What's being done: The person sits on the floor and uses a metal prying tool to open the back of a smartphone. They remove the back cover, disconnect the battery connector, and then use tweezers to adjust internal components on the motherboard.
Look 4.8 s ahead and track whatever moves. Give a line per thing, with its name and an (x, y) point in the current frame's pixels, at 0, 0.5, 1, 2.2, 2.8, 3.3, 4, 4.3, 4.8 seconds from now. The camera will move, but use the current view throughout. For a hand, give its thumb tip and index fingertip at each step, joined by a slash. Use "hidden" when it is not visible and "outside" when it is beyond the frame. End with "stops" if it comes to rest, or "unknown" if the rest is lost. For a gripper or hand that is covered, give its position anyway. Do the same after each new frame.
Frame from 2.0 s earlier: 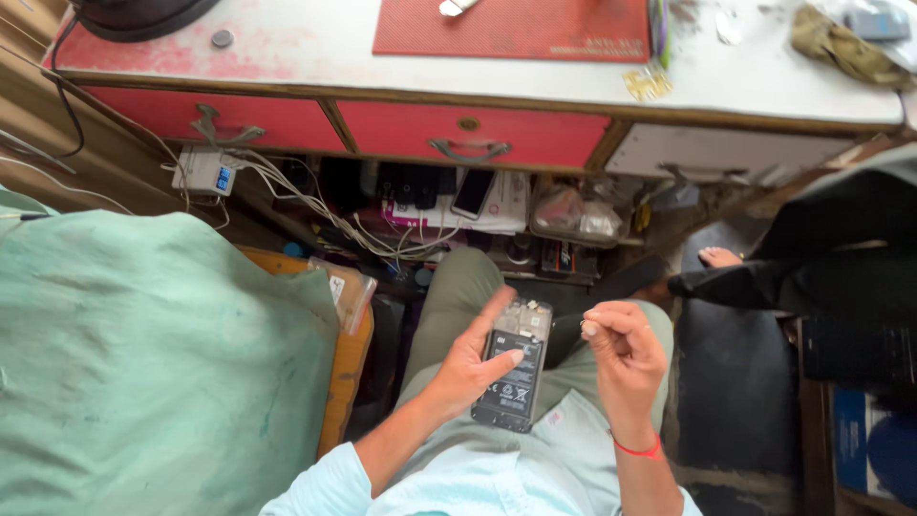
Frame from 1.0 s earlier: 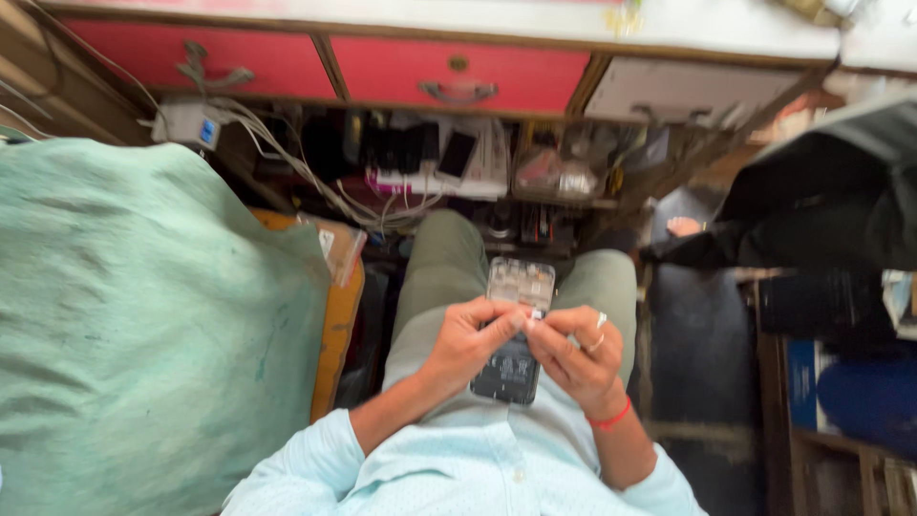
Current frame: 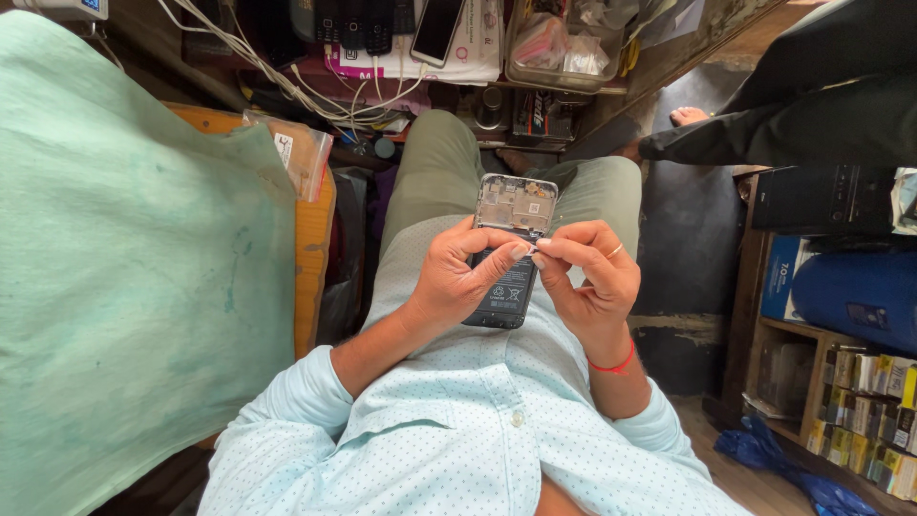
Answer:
opened smartphone with exposed battery: (509, 251) (509, 252) (504, 248) (494, 249) (489, 250) (492, 255) (495, 258) (497, 257) (522, 245)
small thin flex cable: (532, 249) (532, 254) (527, 249) (517, 236) (506, 233) (514, 241) (528, 252) (527, 250) (546, 237)
left hand: (519, 253)/(526, 250) (520, 263)/(525, 257) (513, 258)/(517, 252) (505, 245)/(506, 241) (498, 242)/(503, 242) (502, 249)/(507, 248) (511, 255)/(517, 250) (512, 254)/(519, 247) (537, 244)/(543, 231)
right hand: (533, 258)/(544, 242) (534, 260)/(542, 248) (526, 257)/(539, 246) (526, 238)/(529, 240) (652, 217)/(658, 223) (567, 255)/(579, 235) (530, 264)/(540, 250) (528, 261)/(537, 244) (556, 243)/(566, 238)

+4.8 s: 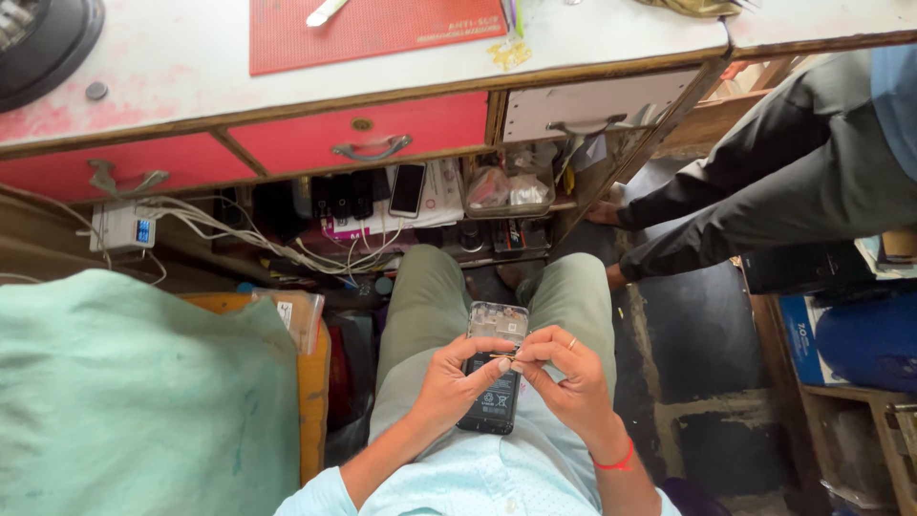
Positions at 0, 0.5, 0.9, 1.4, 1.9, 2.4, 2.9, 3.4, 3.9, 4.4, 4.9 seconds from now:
opened smartphone with exposed battery: (491, 368) (486, 307) hidden hidden hidden hidden (341, 50) (373, 43) (408, 24) outside outside
small thin flex cable: (509, 358) (567, 233) (559, 41) (530, 28) hidden hidden hidden hidden (535, 8) (528, 4) outside
left hand: (505, 365)/(508, 352) (498, 310)/(507, 301) (500, 271)/(506, 269) unknown
right hand: (516, 364)/(523, 358) (577, 247)/(585, 241) (576, 52)/(588, 35) (540, 35)/(549, 38) (524, 56)/(534, 60) (531, 40)/(540, 42) (534, 25)/(544, 26) (545, 0)/(548, 3) outside outside outside

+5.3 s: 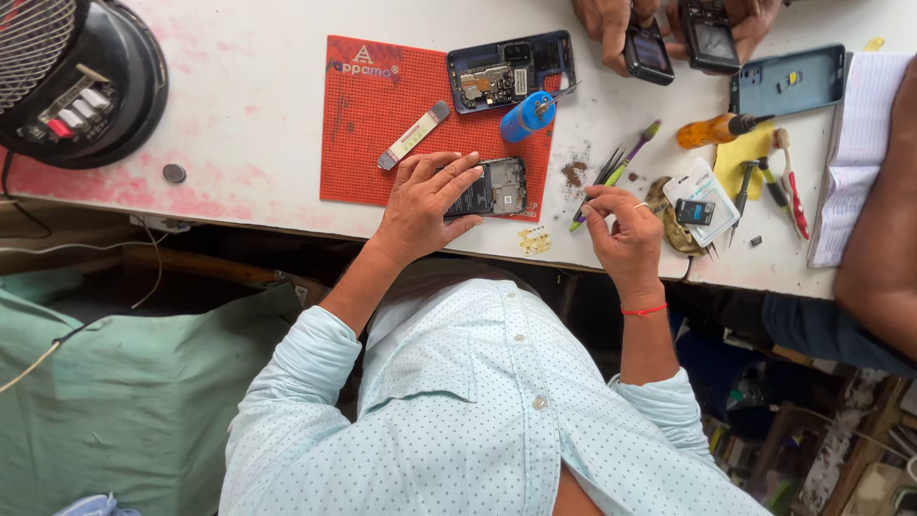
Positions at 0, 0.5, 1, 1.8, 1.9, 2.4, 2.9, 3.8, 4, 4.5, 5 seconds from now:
opened smartphone with exposed battery: (473, 189) (469, 190) (472, 197) (476, 198) (477, 198) (480, 197) (487, 199) stops
small thin flex cable: (577, 202) (514, 180) (497, 171) (497, 172) (497, 171) (503, 173) stops
left hand: (479, 225)/(477, 172) (471, 230)/(482, 170) (493, 197)/(488, 143) (489, 171)/(486, 164) (489, 170)/(486, 162) (492, 172)/(487, 166) (492, 176)/(486, 171) (491, 175)/(485, 169) (492, 176)/(485, 171) (500, 175)/(496, 164) (500, 174)/(495, 168)
right hand: (583, 204)/(589, 207) (523, 191)/(527, 184) (512, 179)/(512, 174) (502, 182)/(512, 172) (502, 184)/(513, 171) (516, 182)/(521, 174) (513, 193)/(514, 183) (505, 193)/(505, 180) stops

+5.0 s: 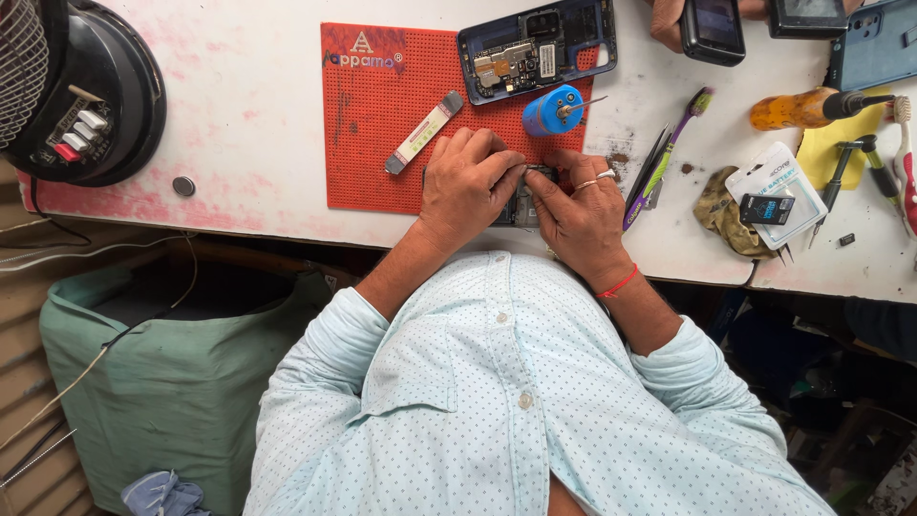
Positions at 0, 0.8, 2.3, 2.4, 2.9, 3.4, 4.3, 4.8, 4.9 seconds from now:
opened smartphone with exposed battery: (513, 201) (511, 198) (517, 196) (514, 198) (509, 180) (499, 186) stops
small thin flex cable: (534, 168) (529, 166) (512, 156) (512, 156) (487, 142) (462, 127) hidden hidden hidden
blue cylindrical tool with needle tip: (552, 112) (552, 112) (552, 112) (552, 112) (653, 130) (668, 136) stops
left hand: (525, 169)/(518, 162) (512, 159)/(511, 133) (507, 201)/(493, 173) (513, 212)/(495, 166) (517, 220)/(481, 153) (469, 156)/(448, 140) (464, 115)/(450, 101) (456, 117)/(439, 109) (459, 120)/(440, 120)
right hand: (530, 189)/(528, 174) (536, 189)/(535, 177) (555, 192)/(589, 147) (546, 164)/(593, 107) (604, 138)/(663, 101) (630, 150)/(707, 110) (580, 212)/(591, 203) stops

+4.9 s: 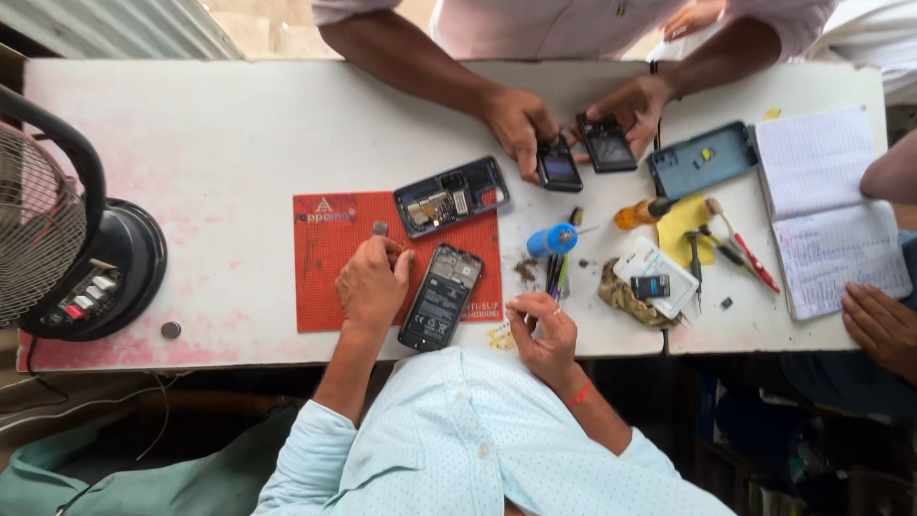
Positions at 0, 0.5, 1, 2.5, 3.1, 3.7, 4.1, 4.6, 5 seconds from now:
small thin flex cable: hidden hidden hidden (393, 276) (420, 288) (463, 316) stops
left hand: (407, 254)/(391, 256) (401, 254)/(389, 261) (407, 255)/(392, 255) (383, 270)/(378, 265) (414, 289)/(412, 285) (451, 324)/(450, 319) stops
right hand: (509, 312)/(513, 305) (505, 315)/(507, 307) (508, 312)/(510, 303) (502, 319)/(505, 311) (496, 320)/(503, 308) (469, 327)/(471, 315) (469, 324)/(472, 317) stops

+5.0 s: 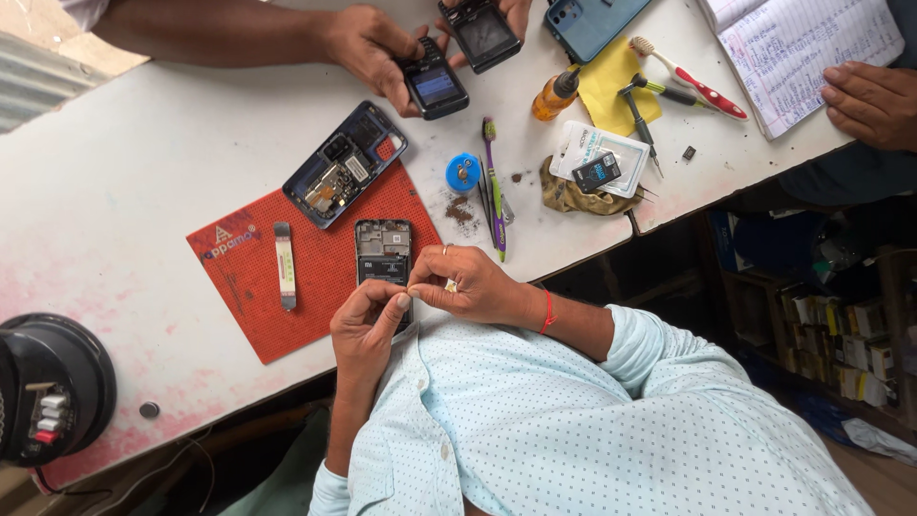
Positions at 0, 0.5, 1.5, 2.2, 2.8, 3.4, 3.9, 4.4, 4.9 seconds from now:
small thin flex cable: (407, 291) (409, 289) (366, 243) stops
black tweezers: (486, 204) (486, 204) (486, 204) (486, 204) (486, 204) (498, 274) (433, 237) (417, 245) (410, 246)
left hand: (404, 298)/(404, 294) (400, 295)/(401, 293) (362, 243)/(364, 248) stops
right hand: (412, 298)/(418, 290) (416, 298)/(423, 288) (550, 446)/(539, 431) (507, 230)/(502, 217) (497, 209)/(501, 177) (530, 264)/(518, 260) (439, 239)/(424, 225) (403, 251)/(402, 239) (396, 252)/(395, 242)

